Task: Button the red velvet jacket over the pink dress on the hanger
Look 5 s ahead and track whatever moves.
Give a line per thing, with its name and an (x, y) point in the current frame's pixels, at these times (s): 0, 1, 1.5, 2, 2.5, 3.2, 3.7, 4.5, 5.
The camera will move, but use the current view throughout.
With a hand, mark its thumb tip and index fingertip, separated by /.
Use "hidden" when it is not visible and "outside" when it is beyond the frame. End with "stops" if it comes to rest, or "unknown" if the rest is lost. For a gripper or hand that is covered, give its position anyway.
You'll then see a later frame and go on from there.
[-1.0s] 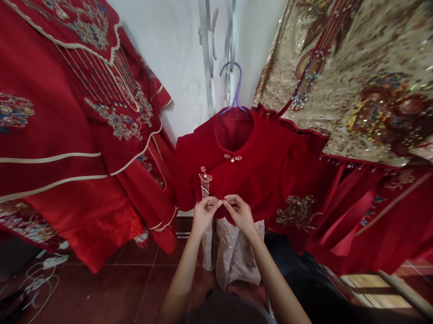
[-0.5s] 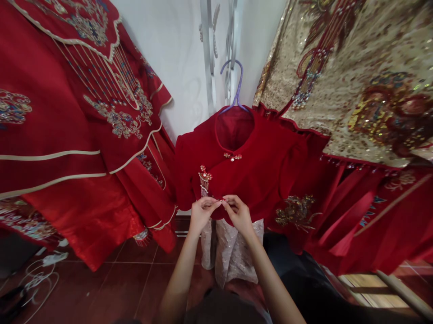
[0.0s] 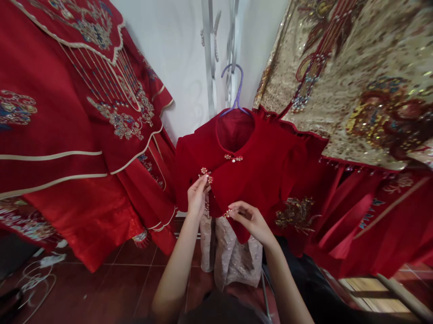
red velvet jacket: (238, 177) (241, 178) (241, 178) (234, 181) (231, 138) (172, 167) (166, 179) (188, 189) (176, 189)
pink brocade dress: (234, 257) (234, 257) (234, 257) (234, 257) (234, 257) (233, 216) (234, 218) (242, 223) (234, 224)
left hand: (208, 178)/(208, 175) (229, 167)/(230, 156) (235, 165)/(237, 163) (229, 153)/(229, 144) (190, 139)/(184, 132) (178, 129)/(181, 131) (159, 146)/(159, 144) (192, 139)/(193, 138) (172, 151)/(170, 151)
right hand: (230, 214)/(229, 209) (236, 222)/(236, 220) (241, 215)/(239, 210) (233, 148)/(236, 136) (251, 140)/(265, 137) (270, 142)/(278, 142) (270, 137)/(277, 138) (283, 132)/(283, 136) (307, 157)/(307, 162)

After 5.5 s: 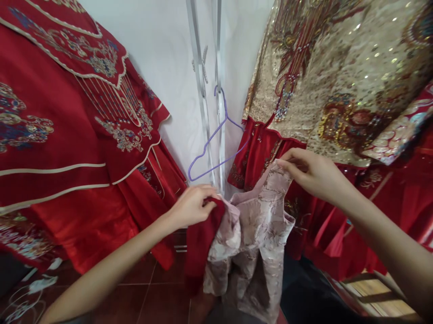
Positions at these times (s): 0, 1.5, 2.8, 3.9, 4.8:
red velvet jacket: (200, 238) (200, 233) (172, 213) (180, 197) (199, 151)
pink brocade dress: (252, 249) (264, 242) (239, 230) (242, 229) (234, 218)
left hand: (214, 204)/(223, 206) (208, 192)/(209, 191) (167, 173)/(167, 171) (192, 144)/(192, 142) (199, 129)/(198, 131)
right hand: (277, 163)/(280, 169) (323, 120)/(322, 121) (266, 126)/(267, 130) (268, 127)/(269, 130) (266, 128)/(259, 141)

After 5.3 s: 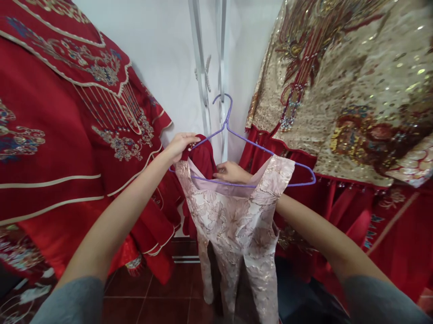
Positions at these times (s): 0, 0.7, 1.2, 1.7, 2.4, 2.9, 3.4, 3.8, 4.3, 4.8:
red velvet jacket: (201, 160) (212, 172) (232, 164) (235, 156) (229, 159) (252, 196) (235, 202) (234, 200) stops
pink brocade dress: (235, 241) (233, 245) (235, 242) (229, 281) stops
left hand: (202, 140)/(199, 142) (185, 150)/(189, 149) (187, 151)/(190, 151) (180, 151)/(181, 144) (168, 150)/(167, 149) (211, 164)/(206, 166) (223, 181)/(218, 171) (229, 182)/(225, 179) (229, 182)/(229, 179) (229, 180)/(232, 181)

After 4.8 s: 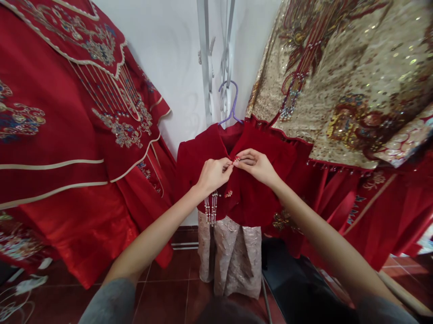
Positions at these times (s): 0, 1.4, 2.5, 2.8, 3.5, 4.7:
red velvet jacket: (235, 183) (240, 175) (236, 172) (237, 172) (236, 172) (236, 178)
right hand: (234, 164)/(238, 158) (216, 192)/(212, 177) (218, 181)/(220, 180) (216, 178)/(218, 178) (221, 180)/(218, 179) (231, 214)/(236, 206)

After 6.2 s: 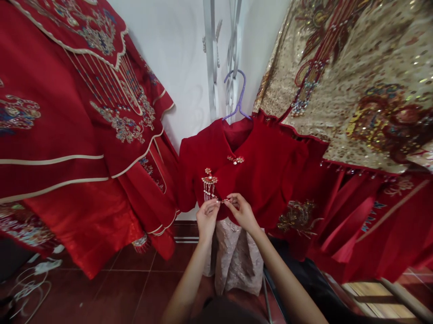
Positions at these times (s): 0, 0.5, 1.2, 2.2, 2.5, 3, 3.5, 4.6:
red velvet jacket: (238, 177) (238, 177) (239, 177) (238, 177) (241, 178) (241, 178) (245, 178) (240, 189)
left hand: (219, 206)/(217, 201) (222, 203)/(220, 199) (215, 202)/(215, 199) (223, 200)/(218, 198) (212, 177)/(212, 174) (212, 177)/(211, 175) (235, 164)/(239, 153) (222, 153)/(227, 136)
right hand: (227, 202)/(227, 199) (225, 199)/(225, 198) (241, 201)/(238, 197) (227, 204)/(231, 204) (234, 217)/(237, 214) (230, 216)/(232, 214) (245, 221)/(247, 219) (238, 163)/(239, 151)

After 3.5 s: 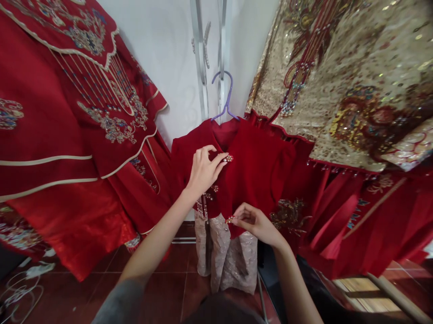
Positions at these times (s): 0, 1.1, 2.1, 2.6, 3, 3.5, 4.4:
red velvet jacket: (234, 177) (228, 189) (164, 184) (166, 189) (167, 194) (188, 193) (173, 219)
pink brocade dress: (227, 255) (227, 255) (226, 223) (227, 221) (229, 220) (234, 221) (235, 240)
left hand: (224, 164)/(228, 154) (211, 153)/(216, 137) (168, 143)/(168, 141) unknown
right hand: (234, 220)/(236, 219) (224, 163)/(227, 151) (262, 138)/(269, 143) (261, 136)/(269, 143) (261, 137)/(269, 143) (269, 144)/(268, 142) (294, 176)/(294, 180)

